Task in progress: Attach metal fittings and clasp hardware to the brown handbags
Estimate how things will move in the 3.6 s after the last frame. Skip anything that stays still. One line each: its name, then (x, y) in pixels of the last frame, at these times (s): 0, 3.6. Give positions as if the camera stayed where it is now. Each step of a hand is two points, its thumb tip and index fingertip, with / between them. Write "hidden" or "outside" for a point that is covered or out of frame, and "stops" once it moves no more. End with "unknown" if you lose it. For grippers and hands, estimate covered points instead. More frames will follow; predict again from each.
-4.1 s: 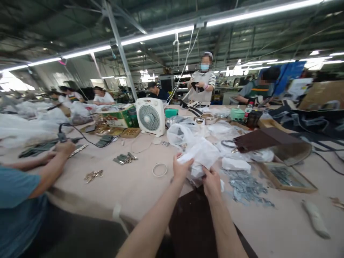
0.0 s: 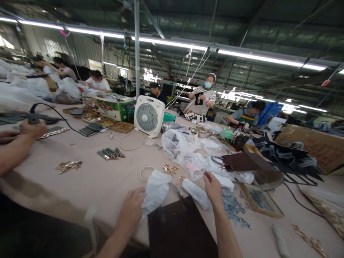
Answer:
left hand: (136, 206)/(148, 198) (197, 166)/(190, 162)
right hand: (204, 176)/(202, 172) (194, 166)/(195, 163)

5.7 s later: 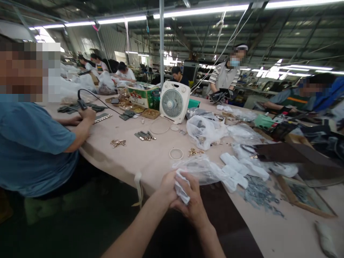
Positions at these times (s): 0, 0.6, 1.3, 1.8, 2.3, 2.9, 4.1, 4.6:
white tissue wrapper: (182, 187) (255, 190) (204, 185) (190, 174) (175, 165) (172, 159) stops
clear plastic bag: (200, 170) (200, 179) (188, 176) (203, 167) (184, 169) stops
white tissue packet of clasps: (227, 181) (227, 181) (227, 181) (227, 181) (227, 181) (220, 170) (223, 147) (226, 148)
left hand: (185, 168)/(187, 175) (182, 167)/(181, 171) (207, 182)/(203, 180) (219, 190)/(222, 194) (196, 170)/(198, 172) (193, 168)/(187, 168) (222, 147)/(217, 146) (215, 142)/(218, 141)
right hand: (171, 202)/(177, 177) (244, 183)/(244, 180) (204, 187)/(201, 180) unknown

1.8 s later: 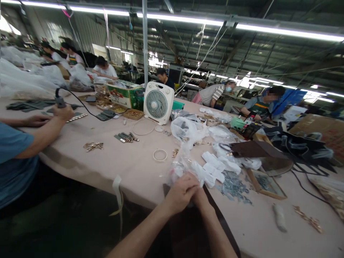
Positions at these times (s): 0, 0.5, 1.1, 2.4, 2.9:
white tissue wrapper: (173, 176) (158, 167) (155, 161) stops
clear plastic bag: (184, 167) (166, 170) stops
white tissue packet of clasps: (206, 177) (206, 177) (201, 169) (204, 147) (206, 148)
left hand: (198, 188)/(201, 191) (178, 171)/(180, 172) (175, 168)/(170, 169) (203, 148)/(198, 147) (197, 143)/(199, 142)

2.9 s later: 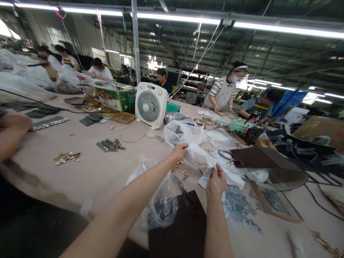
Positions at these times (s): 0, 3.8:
clear plastic bag: (153, 195) (145, 178)
white tissue packet of clasps: (202, 158) (147, 179)
left hand: (191, 152)/(194, 151) (171, 195)/(170, 196)
right hand: (213, 167)/(216, 164) (145, 196)/(140, 185)

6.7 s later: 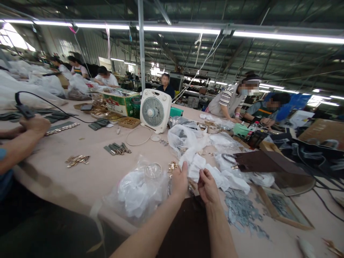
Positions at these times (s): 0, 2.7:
white tissue packet of clasps: (193, 165) (194, 132)
left hand: (187, 162)/(190, 163) (171, 123)/(169, 121)
right hand: (199, 171)/(200, 170) (201, 179)/(202, 180)

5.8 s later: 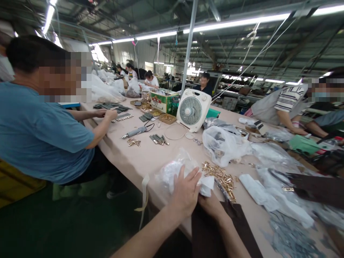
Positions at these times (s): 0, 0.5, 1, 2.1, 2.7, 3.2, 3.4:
clear plastic bag: (177, 173) (186, 174) (192, 175) (185, 171) stops
white tissue packet of clasps: (204, 185) (194, 176) (198, 174) (184, 170) stops
white tissue packet of clasps: (253, 188) (253, 188) (253, 188) (248, 179) (226, 180) (233, 167) (232, 169)
left hand: (199, 184)/(203, 174) (199, 194)/(209, 185) (201, 187)/(208, 179) (215, 175)/(211, 162) (225, 174)/(228, 170) (227, 157)/(229, 159) (229, 154)/(231, 158)

